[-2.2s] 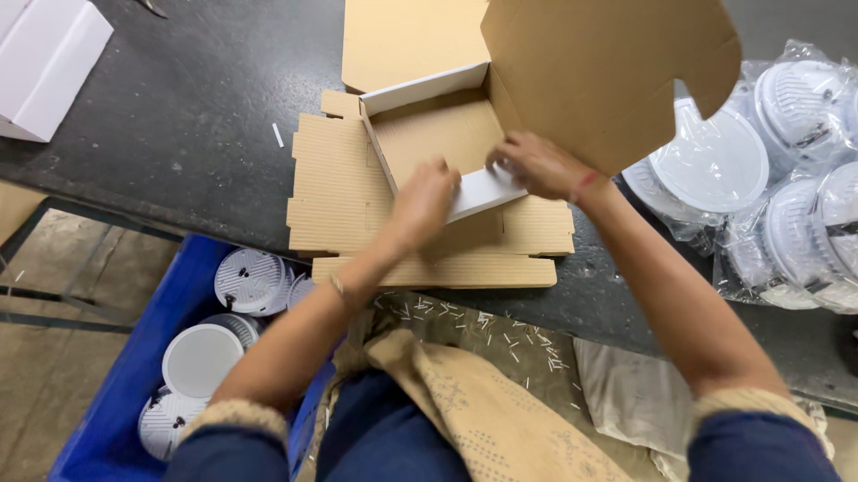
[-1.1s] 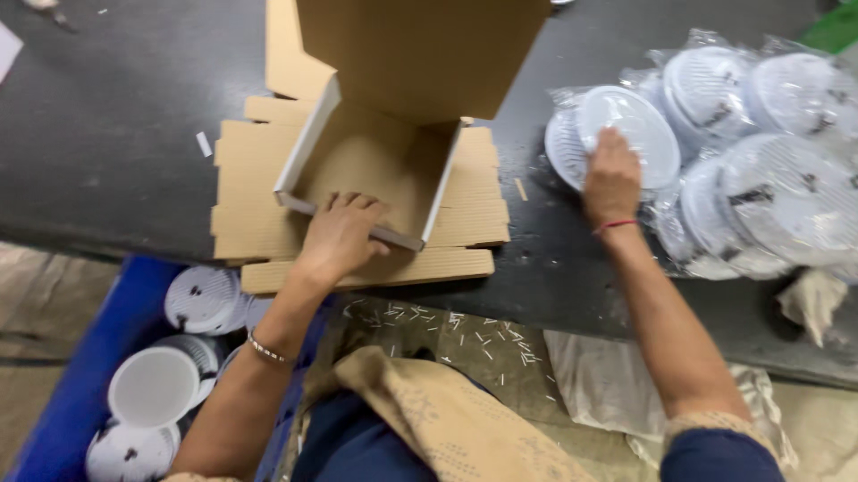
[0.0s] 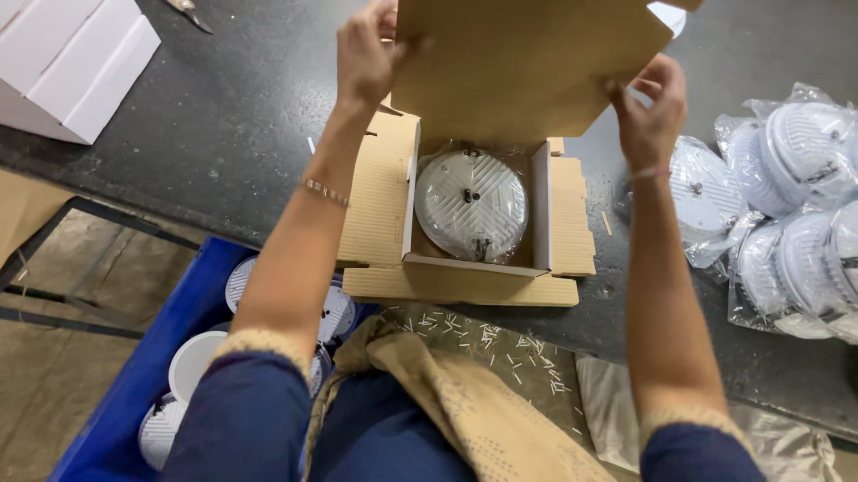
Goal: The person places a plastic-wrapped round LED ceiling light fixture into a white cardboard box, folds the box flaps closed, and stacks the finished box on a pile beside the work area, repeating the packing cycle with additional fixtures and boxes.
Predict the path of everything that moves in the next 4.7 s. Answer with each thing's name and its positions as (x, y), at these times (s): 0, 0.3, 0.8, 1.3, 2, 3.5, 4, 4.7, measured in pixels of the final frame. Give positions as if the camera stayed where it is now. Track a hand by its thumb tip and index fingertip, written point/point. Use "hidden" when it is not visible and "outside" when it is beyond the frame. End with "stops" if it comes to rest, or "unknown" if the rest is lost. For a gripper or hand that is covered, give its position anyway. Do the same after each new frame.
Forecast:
white cardboard box with brown interior: (477, 201) (477, 200) (479, 201) (488, 143) (509, 98) (505, 88) (515, 90) (507, 179)
left hand: (431, 38)/(406, 7) (447, 68)/(441, 13) (411, 264)/(420, 206) (427, 135)/(395, 74) outside/(434, 3) (429, 49)/(435, 29) (430, 95)/(452, 23) (373, 143)/(388, 151)
right hand: (609, 81)/(640, 65) (593, 107)/(608, 75) (548, 283)/(545, 230) (603, 165)/(613, 132) (628, 62)/(630, 43) (579, 126)/(606, 93) (585, 246)/(580, 238) (586, 177)/(553, 178)

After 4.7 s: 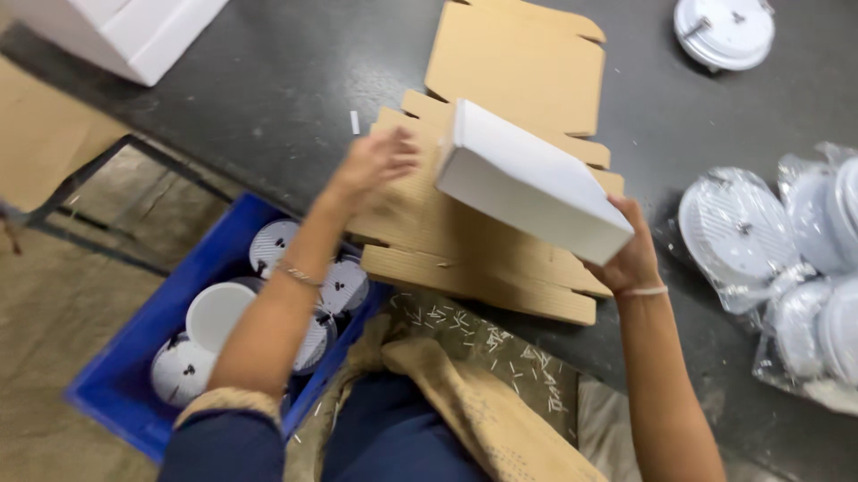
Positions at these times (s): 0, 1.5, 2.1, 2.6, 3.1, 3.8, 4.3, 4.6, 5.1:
white cardboard box with brown interior: (530, 185) outside outside outside hidden hidden hidden hidden hidden
white cardboard box with brown interior: (476, 234) (476, 234) (476, 234) (476, 234) (476, 234) (476, 234) (431, 148) (456, 181) (480, 207)
stack of closed white boxes: (127, 29) (127, 29) (127, 29) outside outside outside outside outside (156, 6)
stack of flat cardboard box blanks: (476, 244) (476, 244) (476, 244) (476, 244) (476, 244) (476, 244) (434, 166) (453, 190) (470, 210)
left hand: (400, 127)/(415, 137) (109, 64)/(68, 50) outside outside outside (129, 36)/(94, 47) (383, 123)/(367, 69) (444, 292)/(461, 237) (367, 177)/(339, 159)
right hand: (612, 196)/(577, 192) outside outside outside outside outside (543, 42)/(534, 63) (486, 250)/(496, 214) (585, 258)/(613, 249)

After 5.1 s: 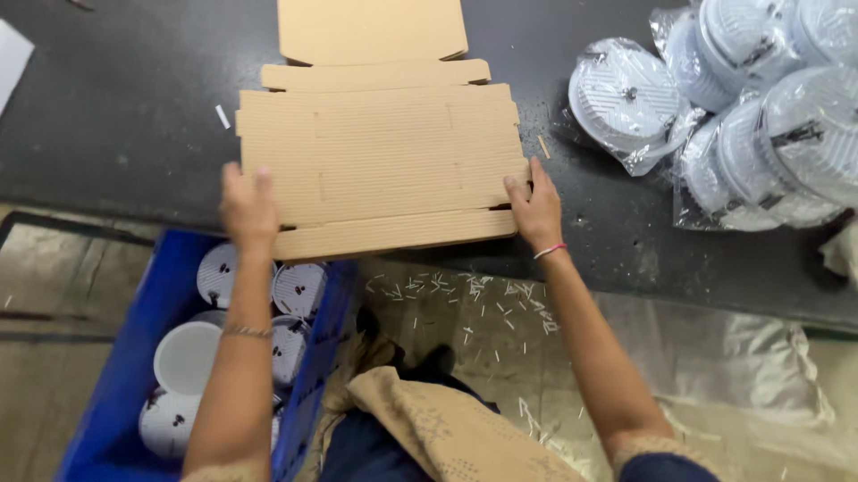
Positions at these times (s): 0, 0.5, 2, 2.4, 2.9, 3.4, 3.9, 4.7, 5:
white cardboard box with brown interior: (382, 154) (419, 141) (439, 154) (441, 167) (429, 170) (423, 162) (404, 152) (428, 143) (440, 143)
stack of flat cardboard box blanks: (382, 163) (419, 153) (390, 143) stops
left hand: (263, 165)/(228, 156) (295, 139)/(277, 135) (351, 79)/(304, 63) (356, 70)/(345, 48) (389, 81)/(385, 74) (336, 26)/(344, 49) (370, 238)/(354, 205) (276, 51)/(299, 46) (318, 12)/(355, 36)
right hand: (513, 174)/(538, 156) (528, 174)/(562, 159) (464, 76)/(460, 98) (473, 99)/(492, 74) (445, 96)/(456, 83) (491, 22)/(468, 66) (469, 234)/(472, 213) (445, 196)/(433, 189) (445, 197)/(436, 189)

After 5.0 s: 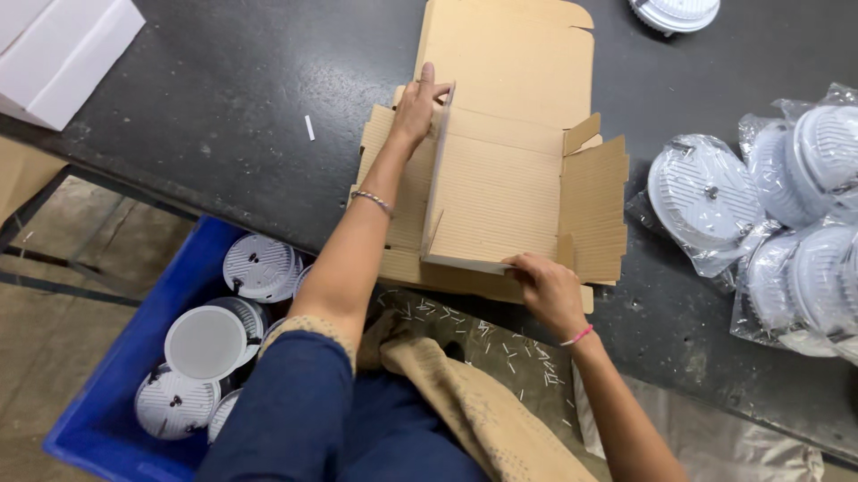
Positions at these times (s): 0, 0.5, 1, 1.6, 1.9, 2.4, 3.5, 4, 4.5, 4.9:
white cardboard box with brown interior: (499, 194) (489, 201) (493, 205) (497, 208) (494, 207) (528, 185) (477, 173) (481, 161) (478, 155) (479, 146)
left hand: (430, 64)/(454, 89) (416, 77)/(444, 115) (437, 140)/(415, 101) (438, 158)/(416, 129) (434, 155)/(413, 131) (468, 223)/(486, 203) (443, 175)/(452, 134) (449, 229)/(458, 225) (505, 274)/(472, 214) (510, 276)/(474, 212)
right hand: (514, 274)/(506, 264) (508, 273)/(500, 265) (491, 281)/(452, 250) (469, 291)/(477, 280) (431, 263)/(458, 230) (499, 258)/(510, 225) (586, 250)/(568, 213) (560, 260)/(565, 243) (556, 250)/(531, 210) (573, 233)/(559, 195)

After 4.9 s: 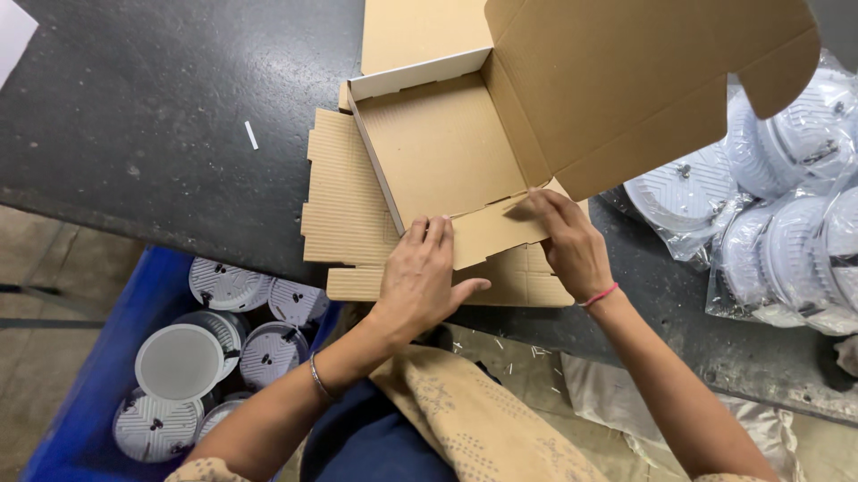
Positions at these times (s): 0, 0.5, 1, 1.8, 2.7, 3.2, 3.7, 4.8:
white cardboard box with brown interior: (442, 147) (442, 148) (437, 137) (431, 145) (432, 166) (452, 183) (459, 186) (459, 186)
plastic-wrapped round LED light: (681, 181) (681, 181) (681, 181) (681, 181) (678, 185) (614, 205) (448, 180) (453, 174)
left hand: (485, 286)/(442, 222) (443, 259)/(442, 233) (449, 212)/(435, 204) (468, 217)/(439, 215) (430, 248)/(435, 240) (458, 252)/(458, 242) (355, 174)/(351, 170) (423, 143)/(399, 120)
right hand: (548, 232)/(531, 194) (573, 218)/(520, 204) (538, 184)/(515, 181) (464, 219)/(482, 197) (624, 221)/(646, 190) (690, 187)/(693, 169) (457, 243)/(453, 210) (549, 194)/(548, 187)

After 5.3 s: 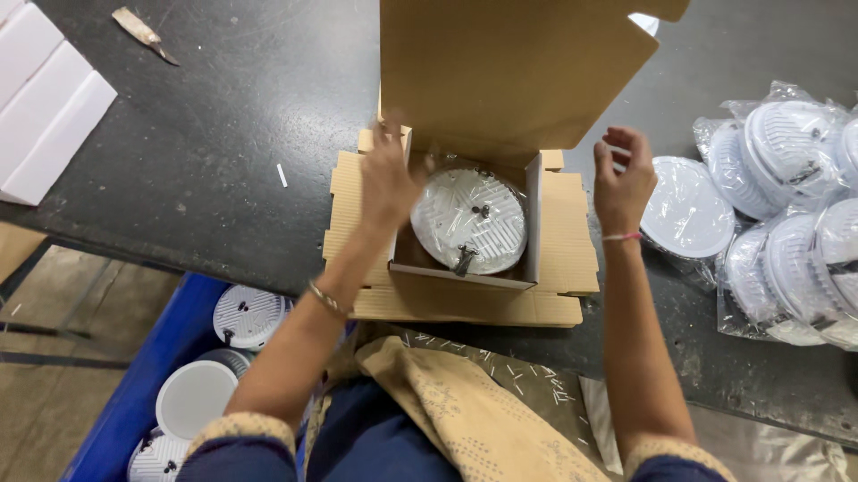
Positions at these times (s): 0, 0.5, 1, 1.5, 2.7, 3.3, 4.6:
white cardboard box with brown interior: (468, 214) (468, 214) (461, 210) (456, 212) (477, 138) (483, 129) (482, 137)
left hand: (422, 164)/(403, 122) (466, 197)/(450, 162) (405, 29)/outside (385, 157)/(397, 107) (403, 83)/(395, 67) (416, 26)/(412, 28) (401, 87)/(395, 94)
right hand: (598, 144)/(604, 137) (488, 240)/(515, 205) (585, 85)/(616, 67) (568, 194)/(561, 161) (585, 136)/(594, 107) (604, 83)/(608, 76) (577, 175)/(575, 172)

